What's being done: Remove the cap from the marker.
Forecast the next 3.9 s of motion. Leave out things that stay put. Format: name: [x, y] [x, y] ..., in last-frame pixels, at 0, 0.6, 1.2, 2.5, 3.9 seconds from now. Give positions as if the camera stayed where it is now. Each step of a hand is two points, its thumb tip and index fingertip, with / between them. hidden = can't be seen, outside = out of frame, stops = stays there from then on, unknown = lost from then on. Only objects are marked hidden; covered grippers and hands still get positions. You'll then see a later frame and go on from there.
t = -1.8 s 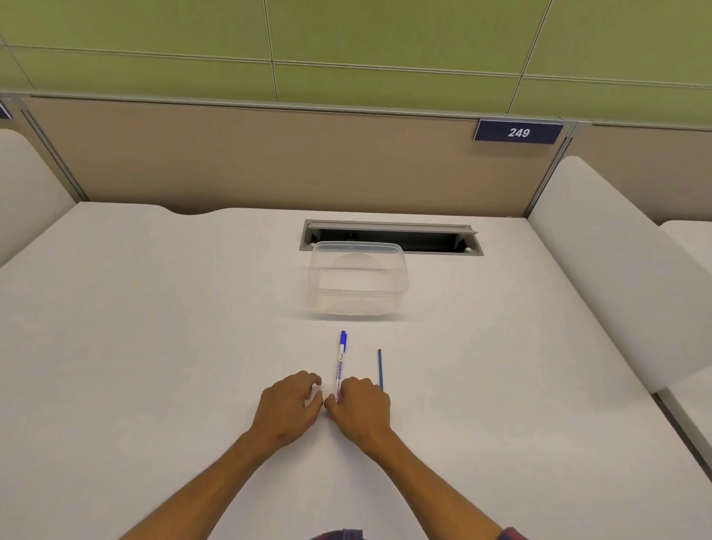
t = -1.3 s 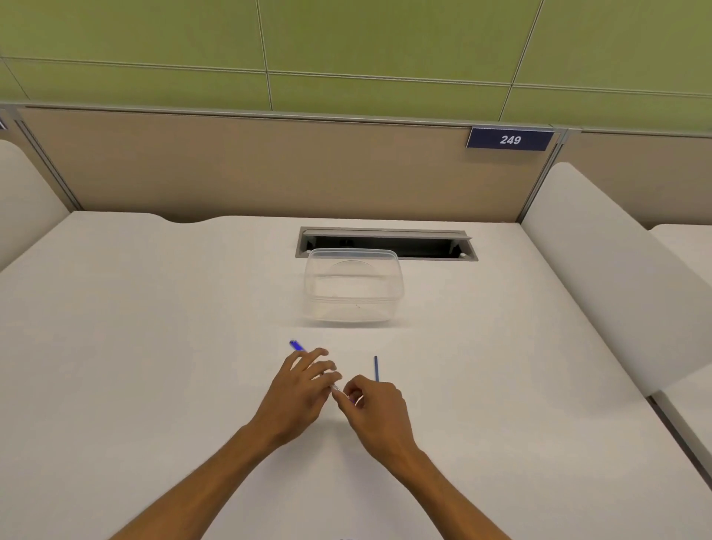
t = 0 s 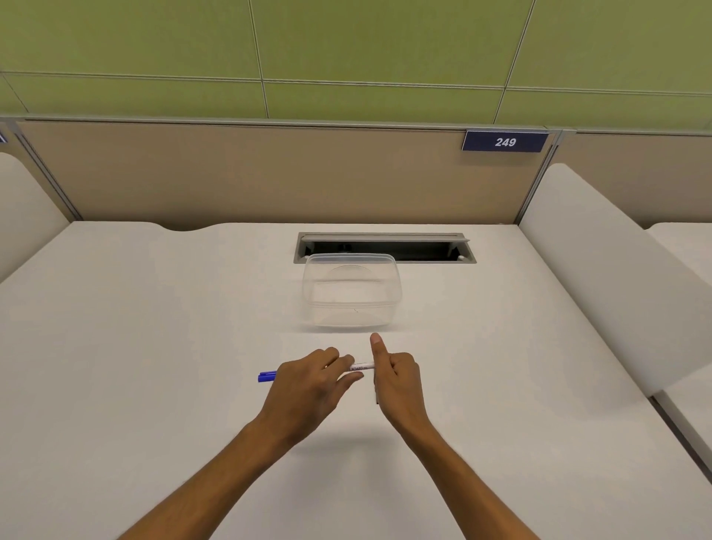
white marker with blue cap: [328, 370] [334, 368] [326, 352] [315, 352] [309, 331]
left hand: [357, 374]/[349, 366] [362, 367]/[345, 383] [352, 360]/[340, 357] [350, 349]/[347, 368] [342, 335]/[336, 340]
right hand: [375, 335]/[387, 381] [381, 325]/[387, 376] [374, 325]/[382, 370] [384, 308]/[391, 355] [372, 317]/[372, 354]

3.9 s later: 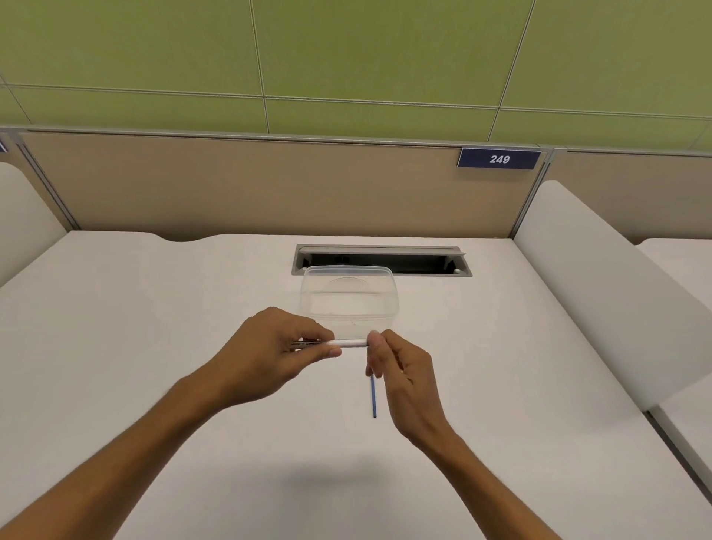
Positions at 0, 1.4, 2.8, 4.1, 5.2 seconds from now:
left hand: [341, 348]/[335, 353] [344, 343]/[332, 354] [329, 350]/[326, 353] stops
right hand: [371, 330]/[370, 368] [375, 331]/[369, 362] [362, 341]/[358, 364] [359, 348]/[354, 356] [361, 353]/[363, 341]

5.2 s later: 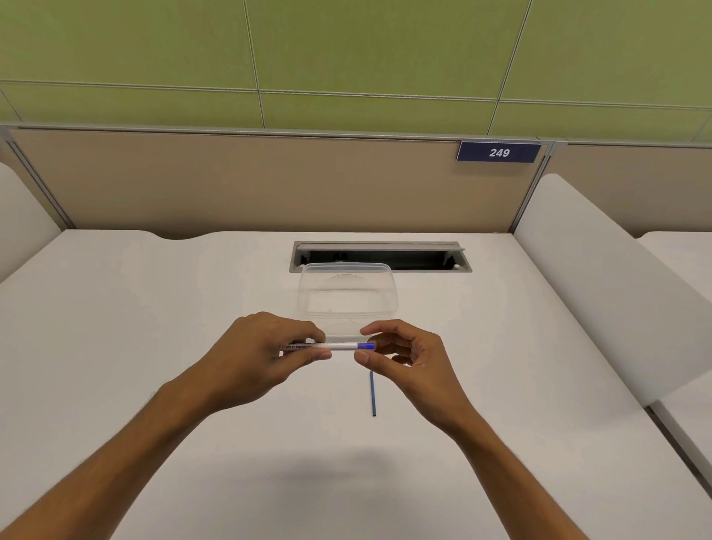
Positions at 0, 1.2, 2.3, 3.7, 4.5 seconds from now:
left hand: [326, 350]/[322, 349] [325, 347]/[327, 347] [329, 352]/[330, 352] [327, 350]/[343, 345] [325, 352]/[331, 351]
right hand: [358, 354]/[360, 341] [367, 337]/[357, 357] [363, 345]/[358, 358] [370, 327]/[373, 361] [368, 339]/[361, 358]

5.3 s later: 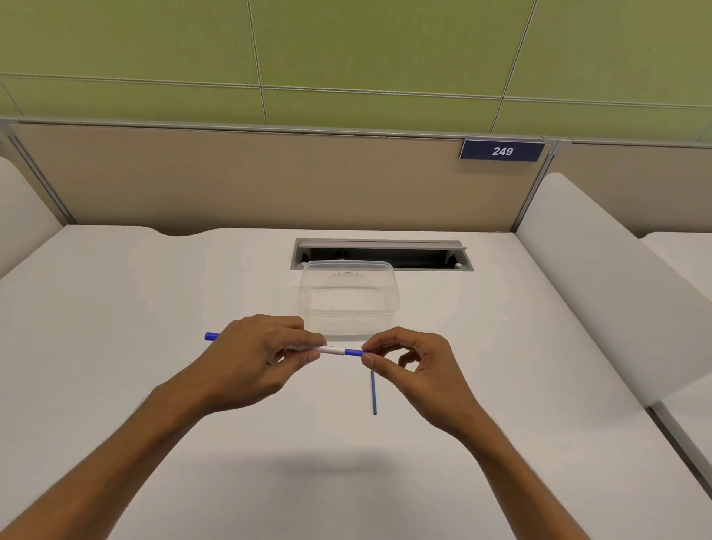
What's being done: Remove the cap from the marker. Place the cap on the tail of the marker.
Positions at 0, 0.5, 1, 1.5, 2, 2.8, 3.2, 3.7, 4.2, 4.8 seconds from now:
white marker with blue cap: [278, 344] [275, 345] [263, 350] [255, 356] [252, 359] [251, 365] [273, 375] [308, 372] [338, 346] [335, 351]
short blue tail cap: [356, 353] [353, 353] [354, 355] [343, 382] [338, 388] [338, 383] stops
left hand: [318, 348]/[327, 350] [314, 348]/[324, 351] [304, 348]/[312, 348] [292, 354]/[301, 355] [289, 359]/[298, 359] [289, 365]/[299, 366] [311, 378]/[320, 379] [310, 371]/[316, 375] [281, 361]/[277, 332] [270, 418]/[260, 386]
right hand: [367, 357]/[365, 354] [365, 358]/[361, 352] [366, 366]/[364, 364] [344, 388]/[346, 392] [339, 394]/[343, 402] [342, 388]/[340, 391] [329, 385]/[328, 371] [357, 380]/[354, 369] [345, 372]/[344, 373] [326, 366]/[325, 364]

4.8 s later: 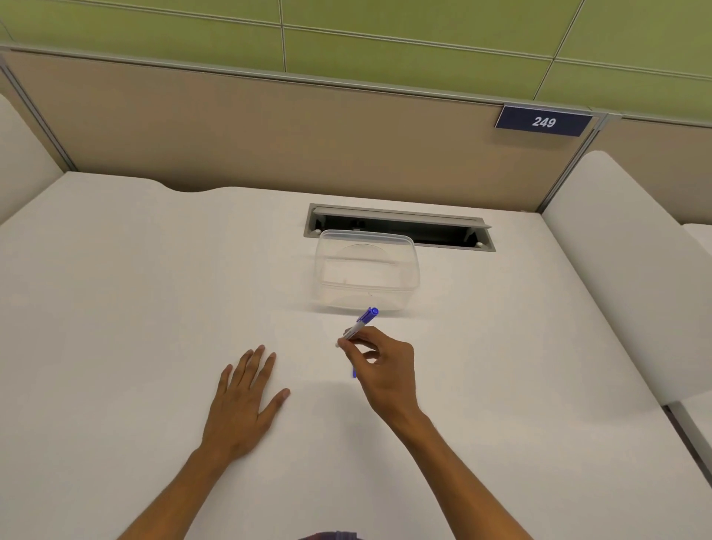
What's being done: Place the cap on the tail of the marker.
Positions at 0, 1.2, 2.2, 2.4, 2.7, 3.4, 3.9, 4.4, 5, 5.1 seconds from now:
white marker with blue cap: [355, 328] [329, 358] [331, 344] [333, 328] [335, 319] [346, 306] [342, 349] [336, 369] [291, 378] [287, 380]
thin dark blue ink cartridge: hidden hidden [326, 385] [327, 380] [328, 375] [334, 413] stops
left hand: [282, 389]/[272, 356] [283, 389]/[272, 356] [282, 389]/[272, 356] [282, 389]/[272, 356] [282, 389]/[272, 356] [283, 390]/[272, 357] [288, 375]/[278, 349] [320, 371]/[325, 363] [279, 383]/[282, 379] [275, 386]/[279, 382]
right hand: [345, 343]/[344, 341] [324, 371]/[327, 365] [326, 360]/[328, 357] [329, 349]/[330, 348] [331, 341]/[332, 340] [337, 331]/[342, 332] [356, 348]/[355, 354] [346, 368]/[347, 365] [331, 405]/[340, 406] [330, 404]/[337, 405]

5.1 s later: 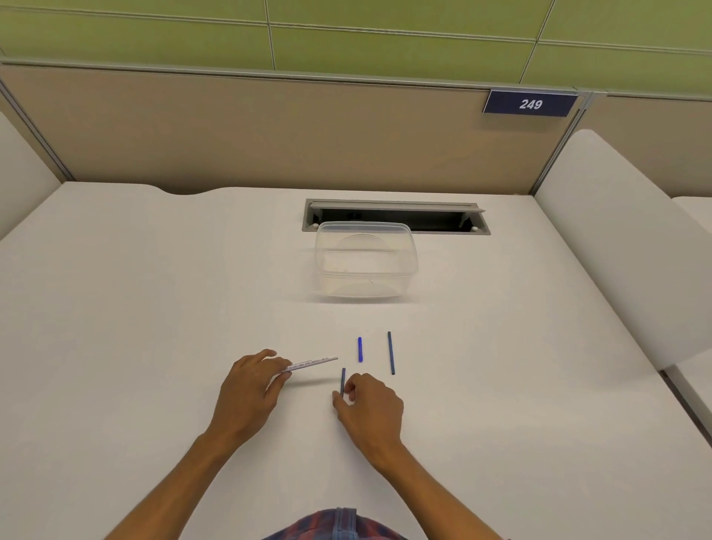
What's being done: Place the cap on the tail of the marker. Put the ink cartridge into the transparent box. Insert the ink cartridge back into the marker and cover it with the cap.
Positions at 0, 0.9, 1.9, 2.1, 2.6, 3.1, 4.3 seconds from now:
white marker with blue cap: [295, 366] [287, 369] [294, 351] [296, 354] [303, 358] [303, 356] [331, 354]
thin dark blue ink cartridge: [342, 391] [370, 261] [354, 258] stops
left hand: [284, 372]/[287, 369] [272, 373]/[281, 371] [284, 349]/[286, 352] [287, 353]/[289, 354] [292, 365]/[295, 357] [294, 363]/[297, 355] [320, 357]/[327, 355]
right hand: [338, 386]/[345, 388] [376, 263]/[375, 259] [396, 274]/[395, 270] [400, 308]/[399, 302] [384, 352]/[396, 352] [395, 348]/[393, 356] [409, 349]/[402, 345]

